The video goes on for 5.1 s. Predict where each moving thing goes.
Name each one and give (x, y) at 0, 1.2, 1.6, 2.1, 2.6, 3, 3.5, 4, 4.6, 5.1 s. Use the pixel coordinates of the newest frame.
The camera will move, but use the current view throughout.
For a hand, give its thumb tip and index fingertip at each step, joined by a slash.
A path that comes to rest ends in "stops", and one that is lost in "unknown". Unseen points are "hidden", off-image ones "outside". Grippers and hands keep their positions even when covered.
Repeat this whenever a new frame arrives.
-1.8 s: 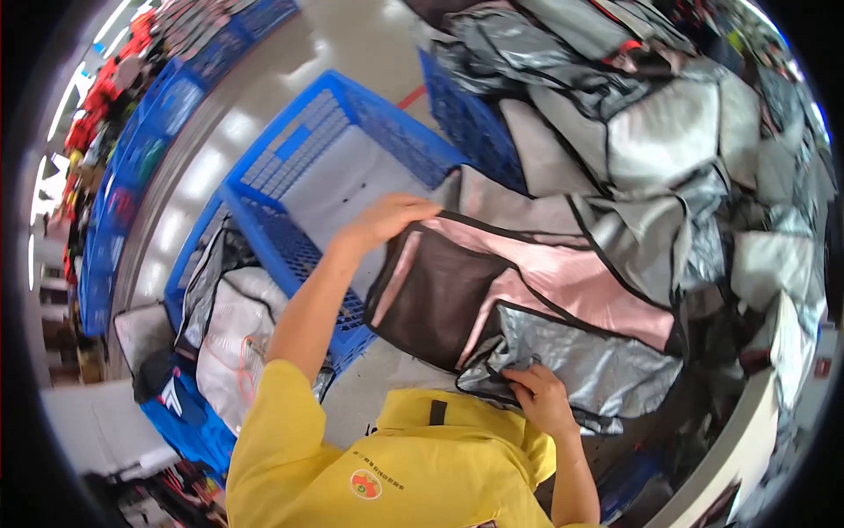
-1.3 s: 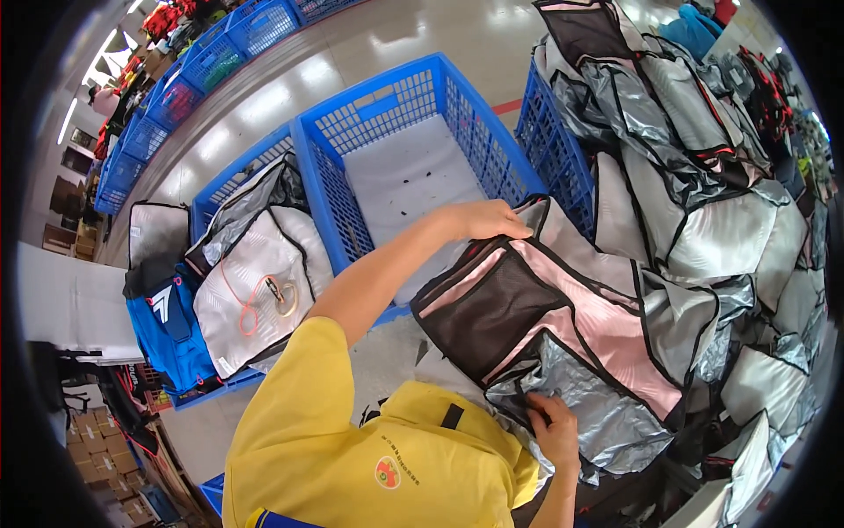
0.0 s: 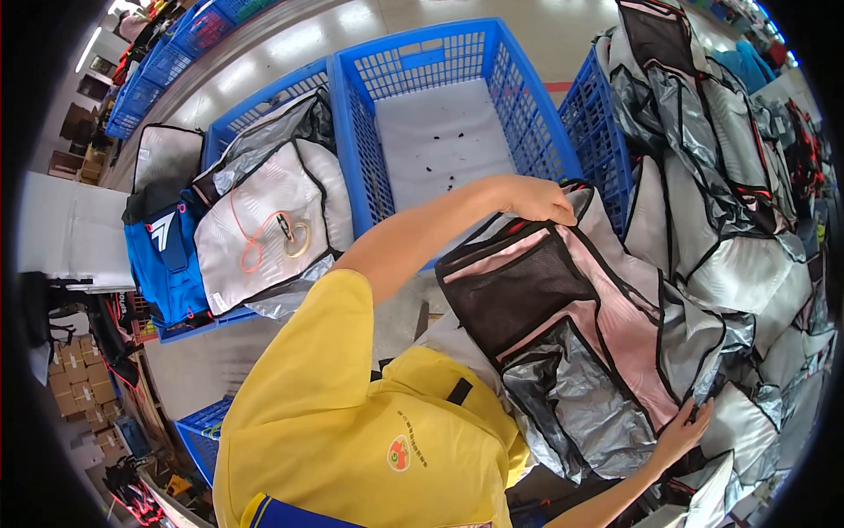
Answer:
gray, silver and pink bag liner with black trim: (587, 323) (651, 303) (623, 300) (604, 294) (614, 292) (606, 293) (616, 305) (616, 299) (597, 302) (577, 297)
left hand: (572, 226)/(567, 228) (570, 230)/(591, 216) (518, 239)/(533, 220) (494, 215)/(504, 198) (502, 234)/(509, 217) (489, 227)/(501, 200) (610, 339)/(625, 338) (586, 356)/(594, 363) (560, 345)/(566, 354) (526, 392)/(539, 393)
right hand: (693, 402)/(711, 400) (644, 455)/(640, 457) (600, 439)/(602, 438) (562, 426)/(581, 429) (558, 427)/(582, 426) (551, 422)/(576, 423) (546, 435)/(601, 435) (668, 407)/(676, 407) (636, 404)/(640, 397) (630, 436)/(638, 429)

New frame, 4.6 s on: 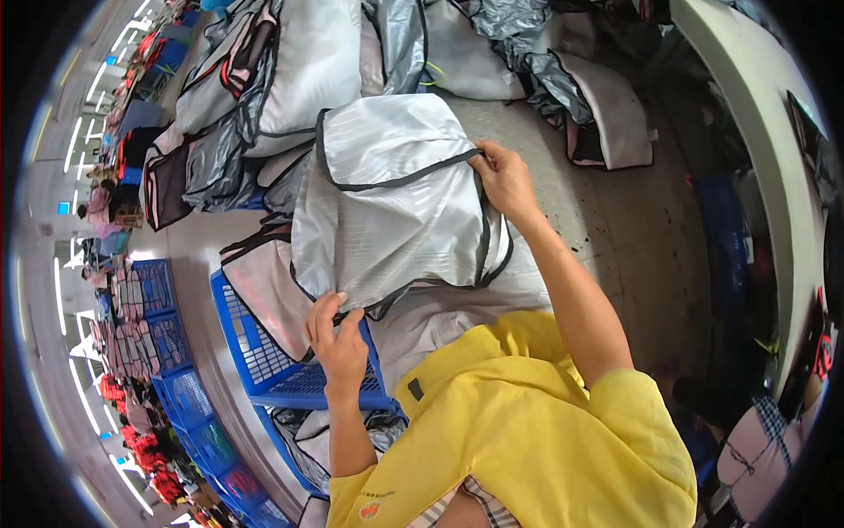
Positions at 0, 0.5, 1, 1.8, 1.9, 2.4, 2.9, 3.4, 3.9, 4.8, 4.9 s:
gray, silver and pink bag liner with black trim: (382, 218) (389, 231) (402, 198) (381, 225) (381, 225) (381, 225) (378, 223) (372, 228) (365, 230) (349, 233) (349, 233)
black thread snips with orange cord: (354, 455) (354, 455) (354, 455) (288, 409) (296, 389) (515, 315) (489, 309) (486, 306) (485, 306) (418, 428) (380, 488)
left hand: (354, 318)/(359, 315) (421, 331)/(416, 323) (375, 449)/(366, 453) (295, 424)/(299, 419) (299, 412)/(303, 407) (480, 348)/(476, 340) (475, 296)/(471, 290) (476, 300)/(472, 295) (477, 301)/(473, 294) (436, 312)/(434, 300) (436, 310)/(434, 299)
right hand: (473, 158)/(470, 149) (506, 165)/(507, 144) (555, 241)/(554, 229) (459, 357)/(452, 350) (412, 395)/(397, 378) (510, 317)/(497, 315) (507, 306)/(492, 324) (502, 300)/(493, 321) (502, 298)/(494, 321) (569, 357)/(472, 305) outside/(557, 426)

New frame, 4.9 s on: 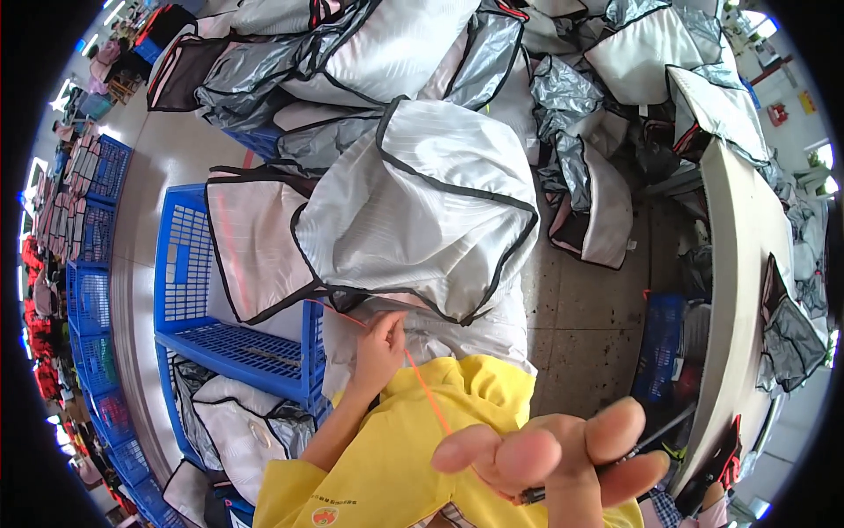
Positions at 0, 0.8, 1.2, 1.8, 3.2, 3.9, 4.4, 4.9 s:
gray, silver and pink bag liner with black trim: (382, 218) (351, 232) (361, 229) (366, 232) (361, 244) (366, 236) (382, 232) (369, 247)
black thread snips with orange cord: (533, 495) (500, 228) (499, 236) (505, 335) hidden hidden hidden (537, 310)
left hand: (401, 326)/(403, 314) (357, 300)/(354, 283) (352, 327)/(354, 312) (293, 242)/(293, 232) (317, 263)/(323, 251) (322, 319)/(320, 326) (393, 286)/(388, 285) (410, 330)/(405, 320)
right hand: outside/(649, 424) (465, 224)/(477, 189) (468, 228)/(485, 208) (490, 333)/(499, 328) (378, 321)/(373, 301) (386, 322)/(383, 301) (463, 347)/(448, 328) (511, 300)/(527, 275)

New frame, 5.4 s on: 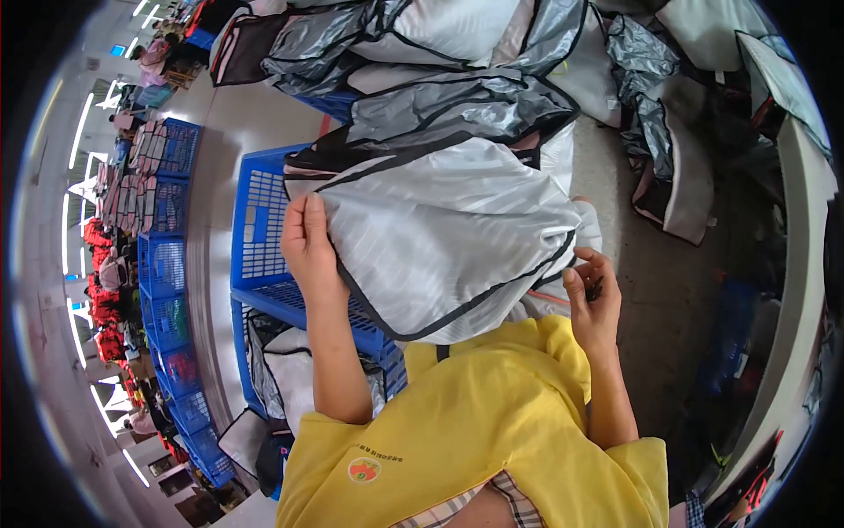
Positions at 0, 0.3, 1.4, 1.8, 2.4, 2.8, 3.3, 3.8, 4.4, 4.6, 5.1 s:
gray, silver and pink bag liner with black trim: (435, 211) (431, 205) (453, 196) (456, 192) (456, 193) (457, 192) (452, 183) (433, 196) (436, 212) (426, 214) (436, 218)
black thread snips with orange cord: (592, 289) (554, 287) (546, 270) (544, 265) (546, 264) (547, 263) hidden hidden (581, 231) (581, 264) (595, 265)
left hand: (312, 199)/(322, 197) (307, 233)/(313, 231) (381, 244)/(375, 246) (380, 242)/(373, 246) (380, 243)/(373, 247) (382, 244)/(375, 247) (429, 285)/(431, 249) (555, 332)/(558, 289) (417, 286)/(418, 274) (431, 331)/(432, 310) (451, 336)/(449, 320)
right hand: (567, 272)/(577, 253) (540, 279)/(533, 255) (553, 269)/(564, 251) (539, 270)/(546, 266) (541, 268)/(550, 263) (542, 267)/(550, 262) (570, 267)/(574, 260) (562, 193)/(564, 188) (561, 233)/(572, 215) (565, 267)/(575, 252) (585, 265)/(591, 254)

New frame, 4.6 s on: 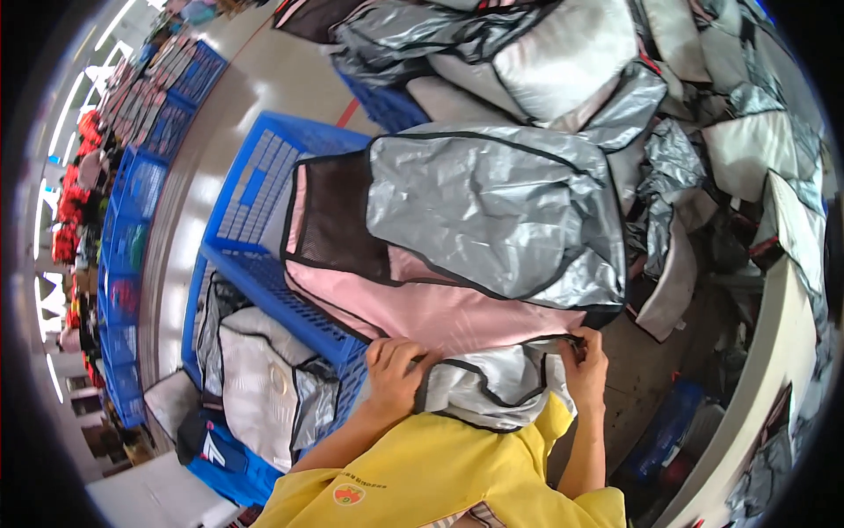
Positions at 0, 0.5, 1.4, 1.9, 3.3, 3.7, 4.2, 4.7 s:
gray, silver and pink bag liner with black trim: (455, 257) (460, 262) (493, 260) (511, 229) (544, 229) (542, 229) (532, 228) (507, 241)
black thread snips with orange cord: (578, 346) (587, 349) (546, 370) (552, 326) (594, 322) (592, 314) (593, 331) (618, 304)
left hand: (430, 374)/(437, 354) (445, 382)/(448, 367) (443, 244)/(446, 280) (431, 216)/(431, 202) (555, 219)/(528, 221) (553, 221)/(525, 223) (549, 217)/(520, 221) (526, 230)/(483, 233)
right hand: (562, 344)/(576, 334) (578, 346)/(587, 338) (538, 375)/(556, 354) (547, 332)/(561, 319) (590, 321)/(596, 321) (590, 319)/(597, 324) (591, 340)/(594, 336) (604, 295)/(603, 276)

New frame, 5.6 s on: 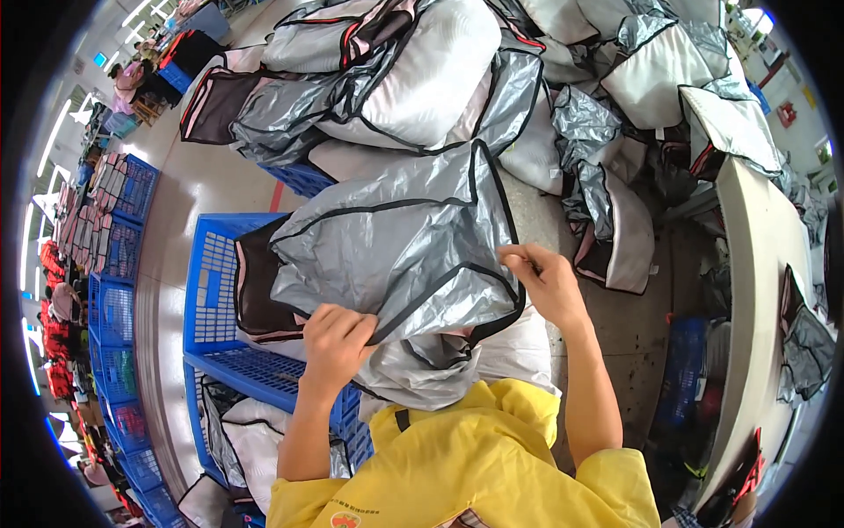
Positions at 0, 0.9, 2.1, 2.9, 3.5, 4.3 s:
gray, silver and pink bag liner with black trim: (396, 264) (392, 280) (385, 290) (391, 298) stops
black thread snips with orange cord: (534, 267) hidden hidden (520, 314) (513, 308) (793, 211)
left hand: (382, 341)/(371, 323) (339, 352)/(335, 330) (462, 279)/(474, 262) (472, 312)/(489, 304) (469, 318)/(486, 310) (472, 317)/(492, 306)
right hand: (510, 260)/(506, 254) (523, 383)/(513, 379) (478, 419)/(470, 409) (506, 315)/(516, 293) (499, 311)/(514, 298) (791, 212)/(784, 202)

